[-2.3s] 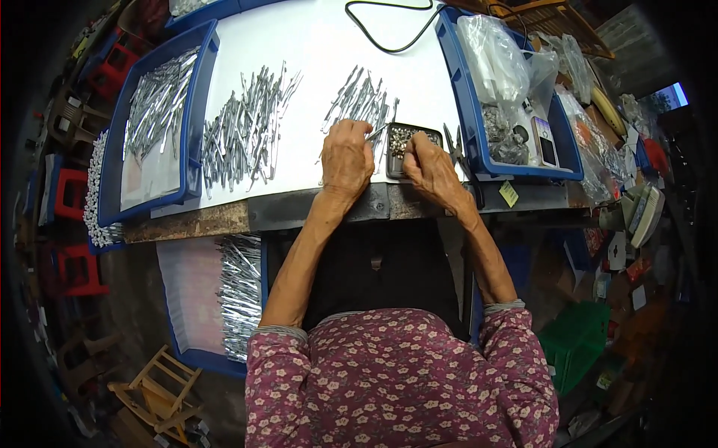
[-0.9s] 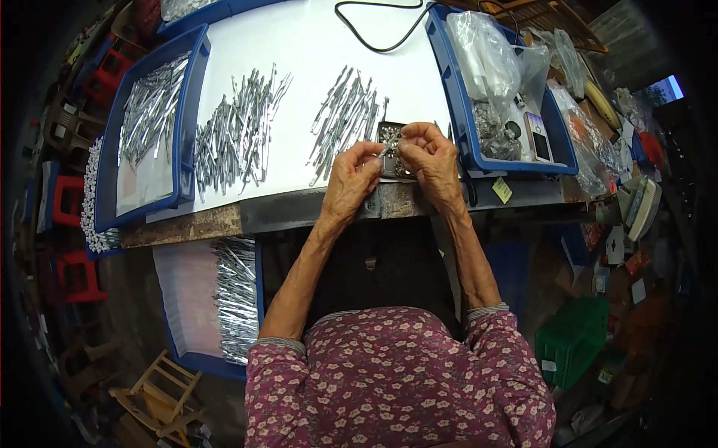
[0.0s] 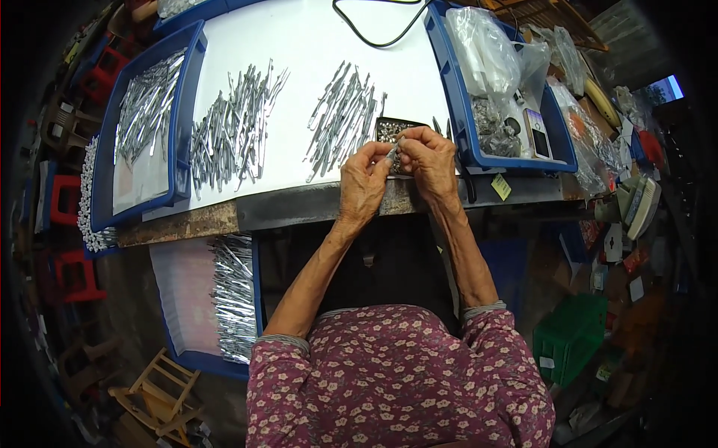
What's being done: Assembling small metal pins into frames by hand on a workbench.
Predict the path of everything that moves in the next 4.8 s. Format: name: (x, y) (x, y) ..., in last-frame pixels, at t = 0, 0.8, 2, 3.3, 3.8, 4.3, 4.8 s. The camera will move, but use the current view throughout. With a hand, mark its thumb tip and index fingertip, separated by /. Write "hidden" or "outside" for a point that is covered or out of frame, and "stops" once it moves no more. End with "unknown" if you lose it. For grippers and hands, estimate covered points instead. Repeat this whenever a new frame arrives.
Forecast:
left hand: (389, 161)/(391, 154) (385, 152)/(385, 147) (383, 154)/(384, 153) (383, 155)/(381, 152) (375, 158)/(375, 155) stops
right hand: (402, 141)/(399, 137) (395, 143)/(398, 131) (393, 146)/(398, 134) (393, 151)/(405, 143) (389, 153)/(396, 144) stops

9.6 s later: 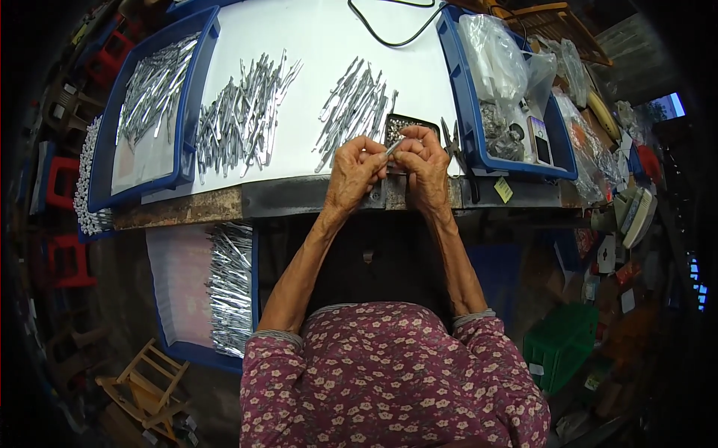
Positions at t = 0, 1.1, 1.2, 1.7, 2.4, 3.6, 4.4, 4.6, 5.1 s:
thin flat silver metal strip: (392, 150) (390, 150) (389, 150) (391, 149) (391, 150) (402, 171) (349, 189) stops
left hand: (385, 155)/(383, 157) (386, 154)/(383, 154) (384, 152)/(383, 153) (384, 155)/(383, 156) (382, 155)/(381, 158) (367, 158)/(371, 146) (231, 156)/(269, 119) (222, 160)/(268, 118) (234, 154)/(272, 118)
right hand: (399, 154)/(403, 135) (397, 152)/(404, 132) (397, 152)/(405, 133) (398, 154)/(405, 135) (402, 154)/(405, 135) (418, 148)/(412, 146) (356, 164)/(350, 166) stops

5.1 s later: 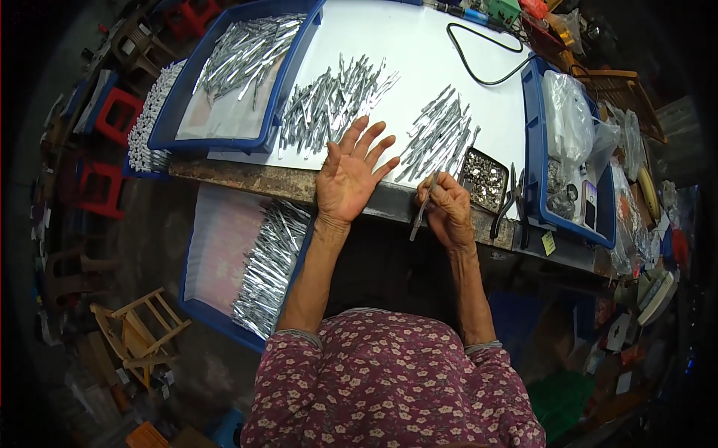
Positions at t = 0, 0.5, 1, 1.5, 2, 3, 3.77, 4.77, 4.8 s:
left hand: (328, 141)/(368, 119) (335, 144)/(368, 121) (366, 185)/(362, 116) (365, 179)/(346, 177) (356, 158)/(344, 177) (354, 158)/(341, 174) (358, 162)/(345, 174) (400, 180)/(407, 149) (407, 181)/(414, 150)
right hand: (437, 187)/(428, 182) (436, 187)/(427, 184) (436, 187)/(427, 184) (435, 187)/(427, 184) (436, 187)/(426, 185) (435, 189)/(427, 185) (435, 188)/(427, 186) (449, 183)/(440, 179) (452, 182)/(443, 178)

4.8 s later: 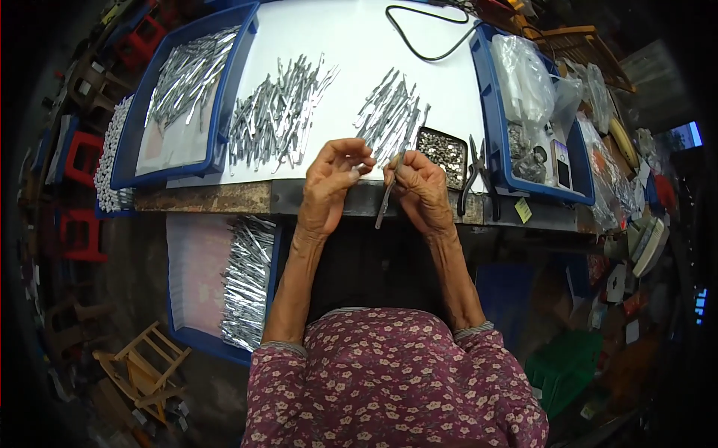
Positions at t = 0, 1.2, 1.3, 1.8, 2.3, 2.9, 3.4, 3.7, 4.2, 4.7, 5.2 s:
thin flat silver metal strip: (388, 193) (401, 163) (400, 164) (396, 162) (396, 164) (396, 165) (396, 161) (400, 161) (408, 163) (413, 164) (416, 166)
left hand: (355, 175)/(358, 142) (395, 168)/(398, 161) (394, 168)/(397, 162) (390, 164)/(396, 161) (392, 165)/(397, 161) (390, 167)/(398, 163) (390, 164)/(396, 161) (396, 165)/(398, 160) unknown
right hand: (403, 166)/(394, 164) (418, 152)/(408, 158) (419, 154)/(409, 159) (454, 157)/(448, 157) (432, 159)/(432, 155) (425, 157)/(429, 155) (423, 156)/(432, 156) (422, 160)/(427, 160) (415, 166)/(416, 159) (418, 167)/(420, 161) (425, 165)/(433, 155)

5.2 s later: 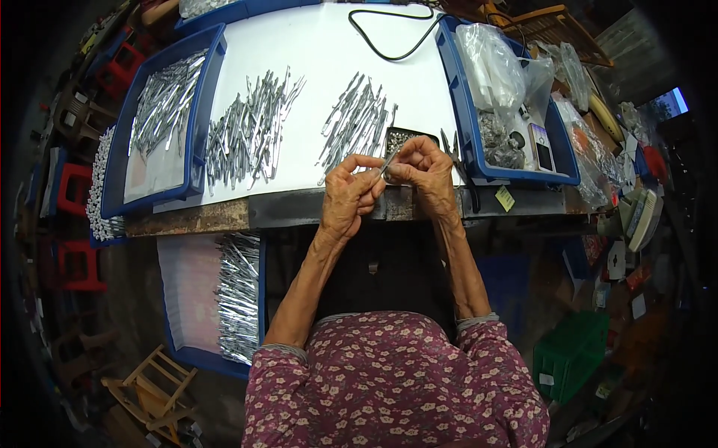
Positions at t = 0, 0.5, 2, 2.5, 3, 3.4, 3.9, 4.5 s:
thin flat silver metal strip: (385, 167) (379, 162) (377, 164) (374, 166) (325, 157) (298, 150) (295, 150) hidden
left hand: (375, 170)/(382, 165) (373, 164)/(379, 161) (373, 166)/(378, 165) (372, 168)/(374, 164) (320, 163)/(325, 155) (294, 162)/(295, 153) (288, 160)/(290, 151) (302, 156)/(306, 146)
right hand: (394, 165)/(401, 154) (387, 157)/(390, 146) (382, 157)/(389, 140) (386, 150)/(383, 136) (408, 162)/(409, 158) (402, 169)/(405, 167) (403, 172)/(411, 167) (407, 159)/(413, 157)

